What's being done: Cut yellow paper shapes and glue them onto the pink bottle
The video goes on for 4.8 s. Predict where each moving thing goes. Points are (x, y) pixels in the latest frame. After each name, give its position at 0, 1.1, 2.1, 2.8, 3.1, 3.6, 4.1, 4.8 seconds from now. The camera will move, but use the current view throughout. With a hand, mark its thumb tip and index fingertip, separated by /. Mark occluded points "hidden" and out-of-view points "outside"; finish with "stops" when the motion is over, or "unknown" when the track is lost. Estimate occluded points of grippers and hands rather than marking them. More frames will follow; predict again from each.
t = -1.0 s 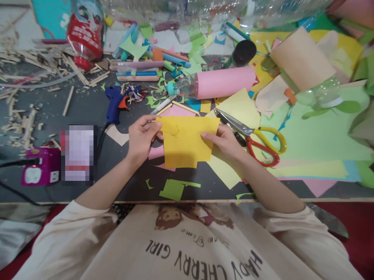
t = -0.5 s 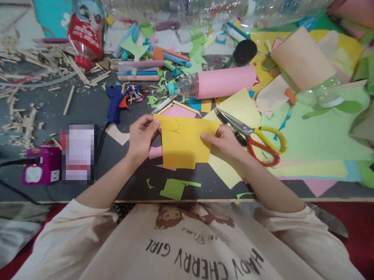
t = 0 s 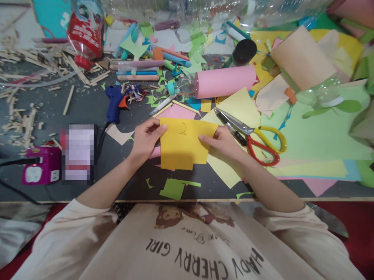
yellow paper sheet: (185, 142) (189, 162) (188, 162) (198, 167) (204, 166) (184, 121) (208, 126) (206, 119)
left hand: (173, 126)/(162, 131) (180, 143)/(181, 136) (180, 141)/(179, 135) (184, 149)/(182, 149) (186, 156)/(181, 159) (172, 133)/(162, 137) (186, 149)/(176, 152) (188, 142)/(179, 145)
right hand: (197, 138)/(192, 136) (191, 144)/(188, 140) (191, 143)/(187, 139) (192, 146)/(185, 147) (191, 150)/(185, 152) (201, 124)/(201, 137) (185, 144)/(193, 158) (186, 139)/(191, 157)

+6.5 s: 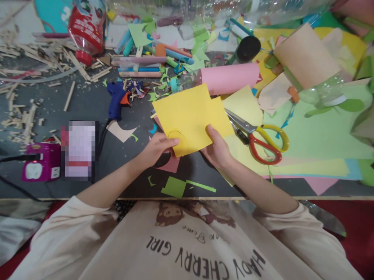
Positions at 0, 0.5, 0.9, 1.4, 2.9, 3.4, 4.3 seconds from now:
yellow paper sheet: (191, 119) (181, 107) (172, 115) (176, 116) (174, 125) (172, 129) (168, 120)
left hand: (185, 142)/(179, 151) (187, 136)/(179, 152) (187, 138)/(176, 153) (186, 139)/(176, 153) (197, 149)/(193, 150) (196, 150)/(192, 151) (186, 137)/(182, 152)
right hand: (206, 123)/(193, 118) (182, 152)/(181, 125) (184, 149)/(186, 121) (183, 149)/(184, 123) (187, 146)/(177, 140) (185, 146)/(180, 149) (185, 143)/(173, 129)

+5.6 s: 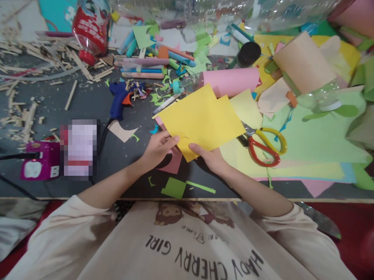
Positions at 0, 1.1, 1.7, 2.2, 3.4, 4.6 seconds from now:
yellow paper sheet: (202, 122) (203, 123) (200, 125) (201, 122) (200, 123) (216, 128)
left hand: (183, 137)/(184, 140) (179, 131)/(179, 139) (184, 144)/(177, 149) (181, 134)/(177, 142) (184, 137)/(176, 142) (180, 141)/(185, 140)

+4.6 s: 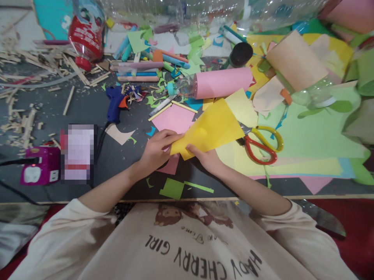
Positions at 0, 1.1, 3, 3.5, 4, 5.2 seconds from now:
yellow paper sheet: (212, 128) (208, 114) (177, 95) (181, 98) (181, 98) (187, 107)
red and yellow scissors: (250, 133) (250, 133) (228, 172) (222, 169) (216, 166) hidden
left hand: (177, 142)/(181, 141) (179, 138)/(177, 130) (168, 128)/(168, 123) (171, 130)/(172, 124) (172, 130)/(172, 125) (178, 142)/(173, 131)

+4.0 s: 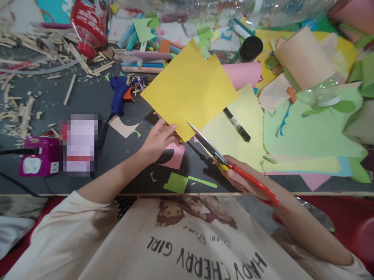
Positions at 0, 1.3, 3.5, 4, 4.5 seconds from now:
yellow paper sheet: (189, 90) (194, 100) (199, 115) (191, 122) (203, 128)
red and yellow scissors: (222, 160) hidden hidden hidden (234, 153)
left hand: (178, 123)/(177, 118) (184, 136)/(178, 124) (176, 119)/(174, 127) (185, 131)/(168, 109) (189, 144)/(189, 122)

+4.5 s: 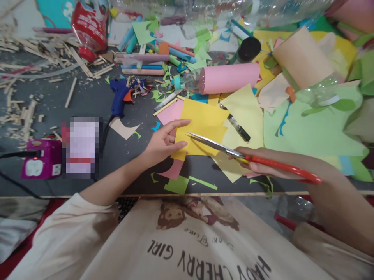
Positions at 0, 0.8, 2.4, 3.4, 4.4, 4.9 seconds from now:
yellow paper sheet: (203, 128) (209, 130) (216, 136) stops
red and yellow scissors: (234, 153) (229, 150) (253, 144) (246, 138) stops
black pen: (236, 124) (236, 124) (236, 124) (236, 124) (232, 113) (247, 116)
small yellow paper piece: hidden hidden (185, 159) (188, 141) stops
left hand: (189, 145)/(189, 123) (192, 150)/(194, 129) (191, 155)/(198, 139) (183, 144)/(196, 143) (189, 150)/(194, 144) (188, 148)/(193, 142)
right hand: (243, 171)/(234, 170) (237, 163)/(223, 160) (250, 156)/(249, 158) (246, 147)/(251, 139) (236, 120)/(229, 105) (225, 116)/(229, 111)

